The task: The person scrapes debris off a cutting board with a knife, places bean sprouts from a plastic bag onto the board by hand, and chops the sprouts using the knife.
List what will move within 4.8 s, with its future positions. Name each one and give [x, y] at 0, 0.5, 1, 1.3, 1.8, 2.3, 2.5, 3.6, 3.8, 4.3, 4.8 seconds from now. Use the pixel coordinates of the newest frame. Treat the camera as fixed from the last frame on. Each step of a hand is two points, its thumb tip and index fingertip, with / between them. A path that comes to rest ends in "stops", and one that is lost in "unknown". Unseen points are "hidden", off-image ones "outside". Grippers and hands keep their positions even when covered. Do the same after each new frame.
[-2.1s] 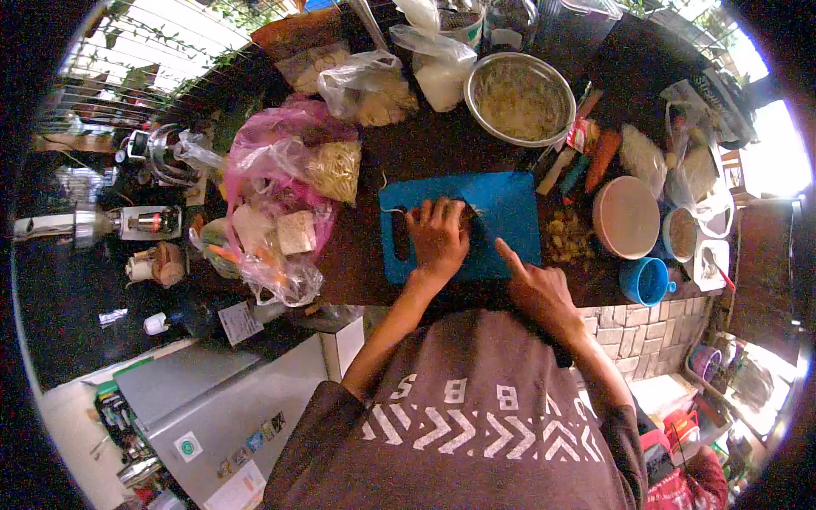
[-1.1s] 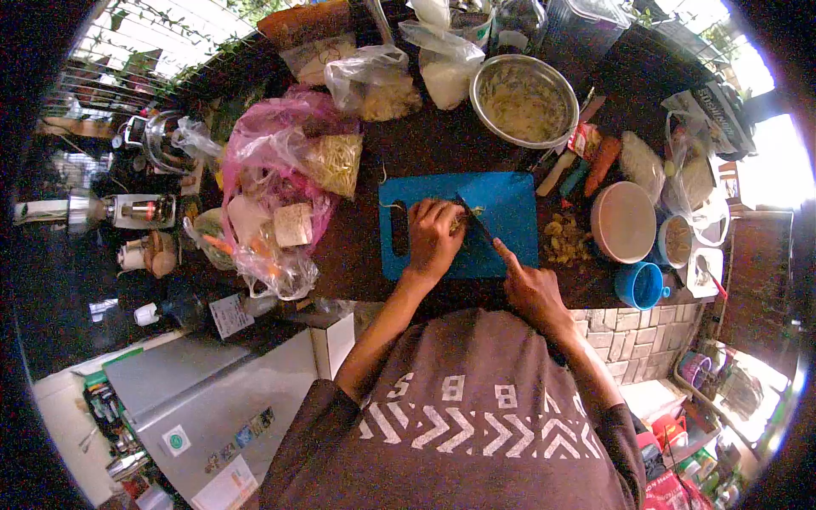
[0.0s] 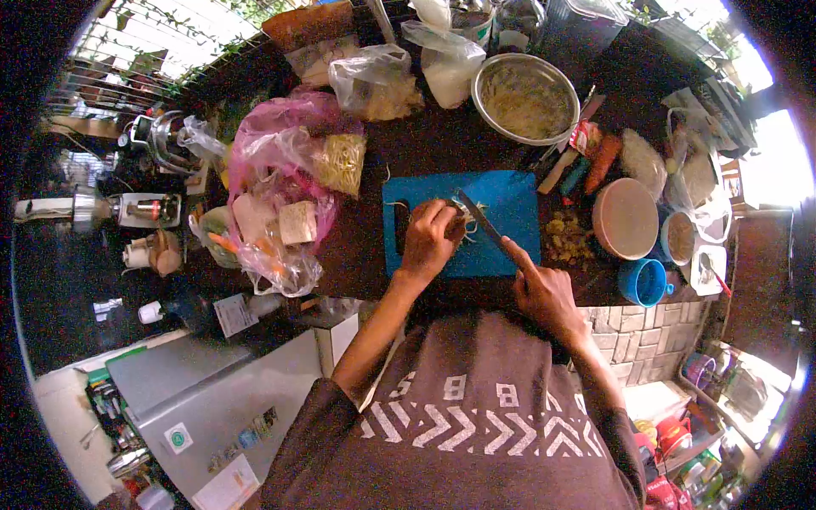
kitchen knife: [490, 229] [485, 232] [488, 234] [489, 224] [501, 217] [494, 224] [491, 227] [494, 224] [493, 224] stops
left hand: [458, 223]/[453, 210] [460, 225]/[458, 215] [461, 221]/[459, 211] [467, 218]/[457, 208] [465, 205]/[457, 196] [462, 215]/[453, 200] [461, 212]/[455, 201] [471, 237]/[457, 209] [467, 233]/[454, 206] [482, 236]/[456, 203] [461, 229]/[453, 210]
right hand: [516, 279]/[507, 236] [513, 277]/[498, 238] [518, 280]/[501, 239] [520, 265]/[505, 227] [528, 262]/[517, 225] [518, 273]/[509, 230] [517, 273]/[505, 233] [524, 270]/[512, 231] stops

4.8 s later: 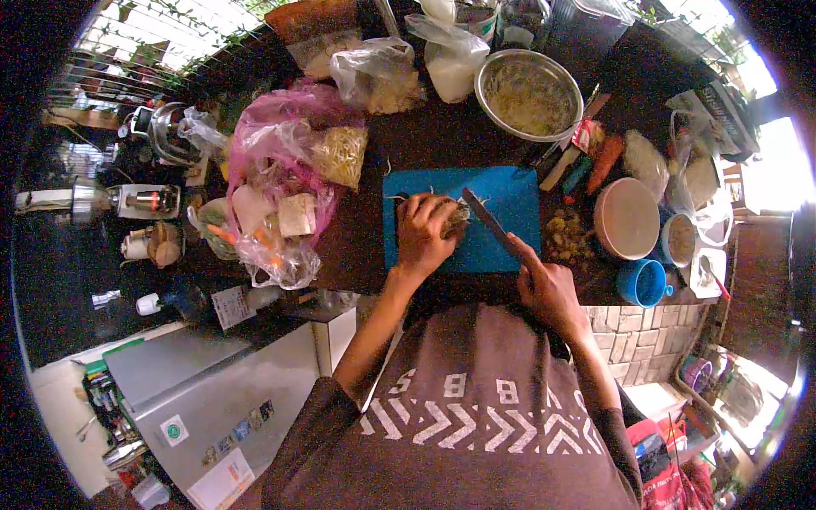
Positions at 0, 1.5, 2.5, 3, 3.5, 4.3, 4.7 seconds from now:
right hand: [525, 273]/[513, 233] [525, 276]/[511, 234] [514, 281]/[495, 243] [521, 271]/[507, 230] [512, 275]/[505, 231] [513, 275]/[496, 236] [516, 282]/[496, 241]

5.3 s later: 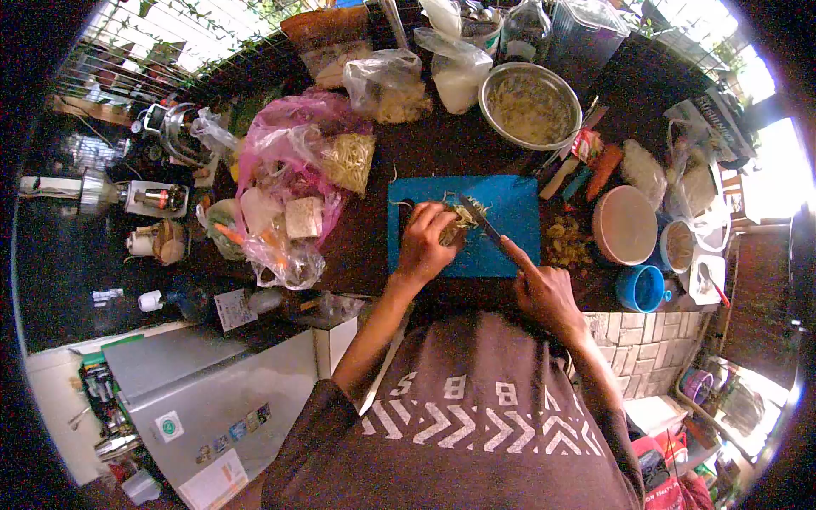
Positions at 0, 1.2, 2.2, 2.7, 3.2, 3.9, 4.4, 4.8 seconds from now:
right hand: [517, 280]/[507, 234] [511, 281]/[493, 240] [516, 280]/[509, 237] [515, 285]/[500, 243] [525, 291]/[505, 246] [522, 277]/[507, 233] [509, 281]/[490, 239] [517, 285]/[498, 244]

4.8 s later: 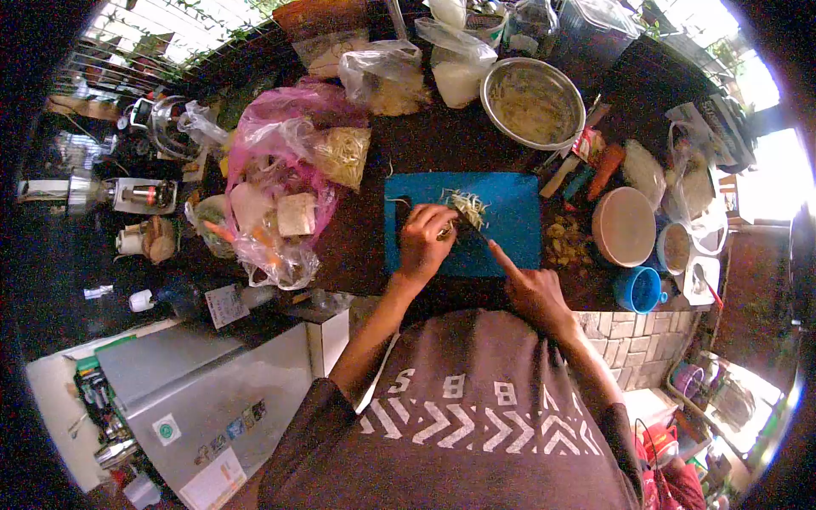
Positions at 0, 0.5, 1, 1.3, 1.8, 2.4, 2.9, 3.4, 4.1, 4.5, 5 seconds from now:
kitchen knife: [482, 236] [484, 228] [479, 236] [476, 237] [483, 236] [492, 230] [503, 224] [495, 229] [479, 225] [481, 227] [485, 229]
left hand: [451, 226]/[453, 212] [454, 232]/[449, 210] [445, 236]/[447, 221] [448, 236]/[450, 221] [450, 237]/[451, 217] [464, 241]/[447, 204] [460, 239]/[450, 196] [443, 241]/[438, 209] [461, 234]/[445, 208] [456, 234]/[437, 208] [459, 237]/[449, 224]
right hand: [514, 283]/[496, 242] [511, 276]/[501, 231] [511, 284]/[493, 241] [508, 285]/[490, 240] [518, 279]/[500, 236] [525, 276]/[510, 235] [529, 270]/[519, 227] [525, 274]/[512, 232] [511, 271]/[497, 229] [507, 274]/[499, 231] [516, 273]/[501, 233]

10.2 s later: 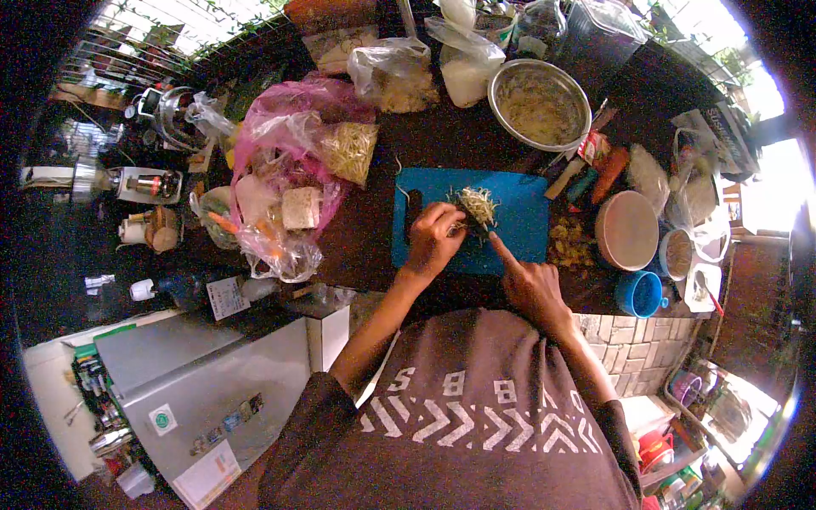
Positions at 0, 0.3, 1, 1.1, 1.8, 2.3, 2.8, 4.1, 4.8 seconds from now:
bunch of bean sprouts: [473, 209] [468, 216] [470, 214] [471, 214] [470, 212] [466, 219] [466, 219] [453, 223] [453, 223]
single bean sprout: [398, 163] [398, 163] [398, 163] [398, 163] [398, 163] [398, 163] [398, 163] [396, 170] [400, 192]
left hand: [460, 225]/[460, 216] [468, 229]/[462, 213] [473, 239]/[464, 216] [469, 239]/[463, 219] [465, 236]/[461, 220] [465, 232]/[460, 207] [464, 230]/[459, 212] [400, 169]/[394, 163] [397, 192]/[396, 184]

